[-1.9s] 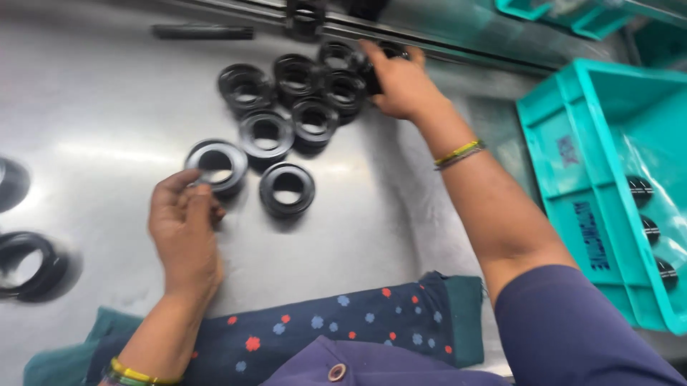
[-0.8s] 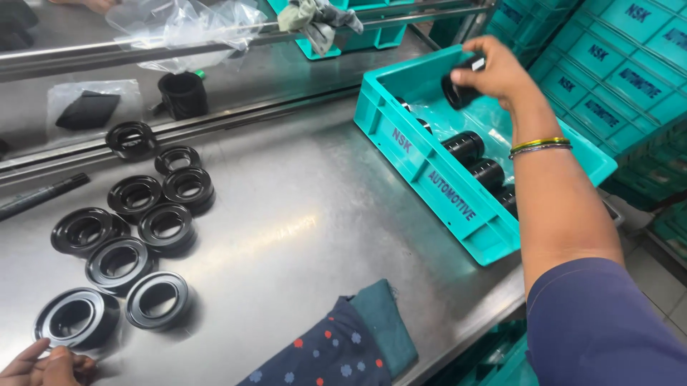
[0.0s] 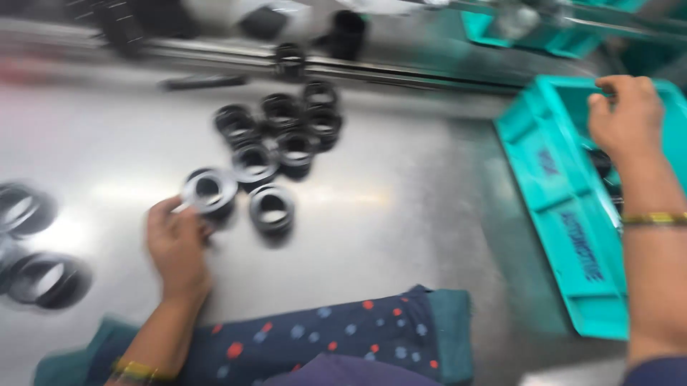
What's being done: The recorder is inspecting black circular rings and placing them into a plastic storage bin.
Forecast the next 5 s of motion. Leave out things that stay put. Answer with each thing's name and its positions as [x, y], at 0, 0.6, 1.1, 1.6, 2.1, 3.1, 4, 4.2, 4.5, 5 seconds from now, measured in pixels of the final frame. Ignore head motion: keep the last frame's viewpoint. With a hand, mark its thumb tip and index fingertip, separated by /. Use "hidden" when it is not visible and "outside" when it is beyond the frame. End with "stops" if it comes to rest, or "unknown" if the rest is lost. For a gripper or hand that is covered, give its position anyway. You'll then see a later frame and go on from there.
black ring: [319, 94] [322, 99] [341, 110] [348, 123] [493, 169] hidden hidden hidden hidden hidden
black ring: [323, 123] [323, 123] [323, 123] [338, 144] [471, 174] hidden hidden hidden hidden hidden
black ring: [295, 149] [295, 149] [295, 149] [295, 149] [295, 149] [295, 149] [282, 188] [261, 194] [265, 181] [272, 186]
left hand: [191, 212]/[182, 202] [191, 213]/[183, 201] [187, 209]/[177, 197] [187, 208]/[176, 196] [174, 206]/[165, 193] [195, 205]/[184, 195] [191, 203]/[179, 193] [188, 204]/[177, 193] [190, 199]/[179, 192] [188, 202]/[186, 192]
right hand: [584, 108]/[590, 95] [346, 118]/[319, 93] [337, 134]/[326, 106] [338, 164]/[325, 115] [508, 161]/[515, 138] [569, 82]/[571, 78] [272, 217]/[262, 184] [252, 237]/[227, 209] [255, 230]/[224, 187] [267, 210]/[241, 193]

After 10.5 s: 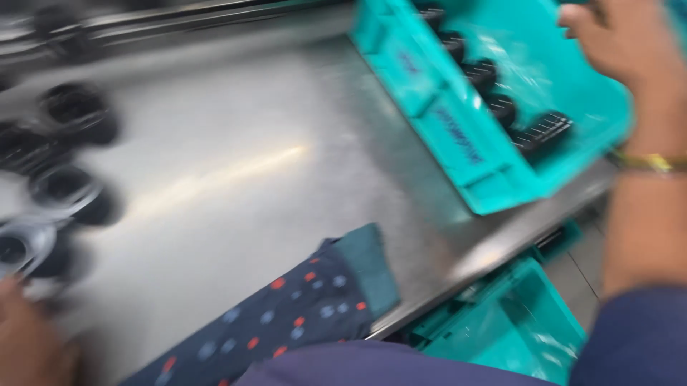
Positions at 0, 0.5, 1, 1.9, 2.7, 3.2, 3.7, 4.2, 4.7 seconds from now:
black ring: [78, 112] [78, 112] [78, 112] [78, 112] [78, 112] [78, 112] [78, 112] [61, 105] outside
black ring: [69, 191] [69, 191] [94, 226] [138, 206] [551, 60] [519, 77] hidden hidden hidden
black ring: [21, 250] outside outside [157, 250] [522, 73] [501, 86] hidden hidden hidden
left hand: [0, 279]/[3, 274] outside [41, 263]/outside [48, 238]/[69, 207] unknown
right hand: [563, 27]/[565, 28] [104, 213]/[40, 179] [91, 253]/[40, 215] [101, 237]/[129, 173] [527, 55]/[536, 27] [505, 57]/[510, 70] outside [51, 135]/outside [35, 175]/outside

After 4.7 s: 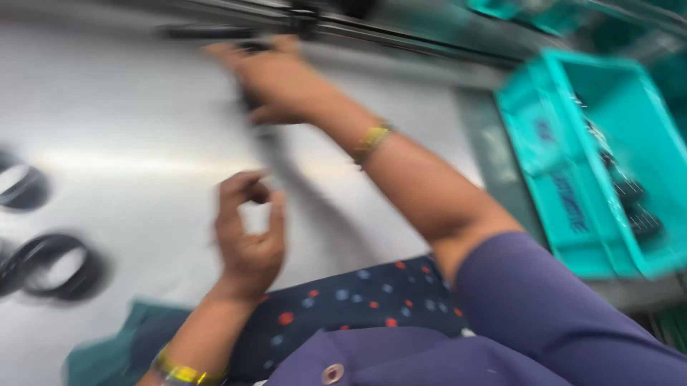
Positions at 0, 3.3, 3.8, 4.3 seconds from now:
black ring: [253, 50] [656, 182] [626, 211] [675, 212]
right hand: [255, 121]/[209, 48] [667, 161]/[665, 163] [627, 191]/[620, 191] outside

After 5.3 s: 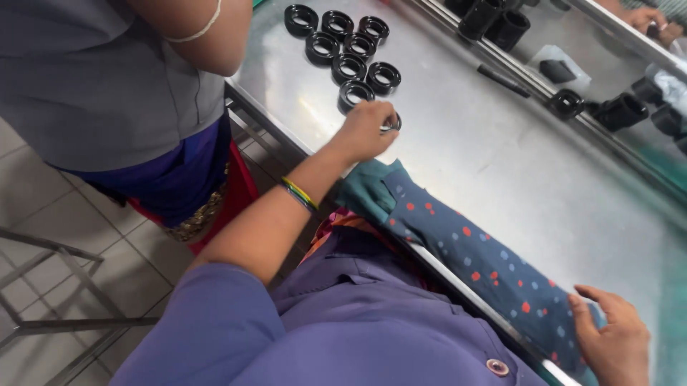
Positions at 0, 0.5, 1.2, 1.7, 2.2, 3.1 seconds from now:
black ring: [383, 77] [383, 77] [383, 77] [407, 101] [451, 159] [451, 159]
black ring: [349, 70] [349, 70] [361, 70] [370, 70] [487, 131] [490, 129]
black ring: [372, 29] [379, 30] [376, 30] [438, 44] [528, 127] [540, 134]
black ring: [360, 46] [370, 52] [388, 39] [401, 28] [497, 102] [499, 105]
black ring: [337, 24] [341, 21] [343, 23] [370, 18] [474, 73] [477, 77]
black ring: [322, 47] [322, 47] [322, 47] [322, 47] [322, 47] [351, 55]
left hand: [395, 132]/[390, 121] [377, 32]/[348, 6] [386, 44]/[366, 20] [436, 75]/[426, 36] [510, 116]/[520, 73] [406, 97]/[402, 51]
right hand: [570, 297]/[578, 293] [539, 300]/[547, 290] [527, 281]/[533, 280] [525, 225]/[530, 222] [531, 227]/[532, 227] [537, 218]/[537, 218]

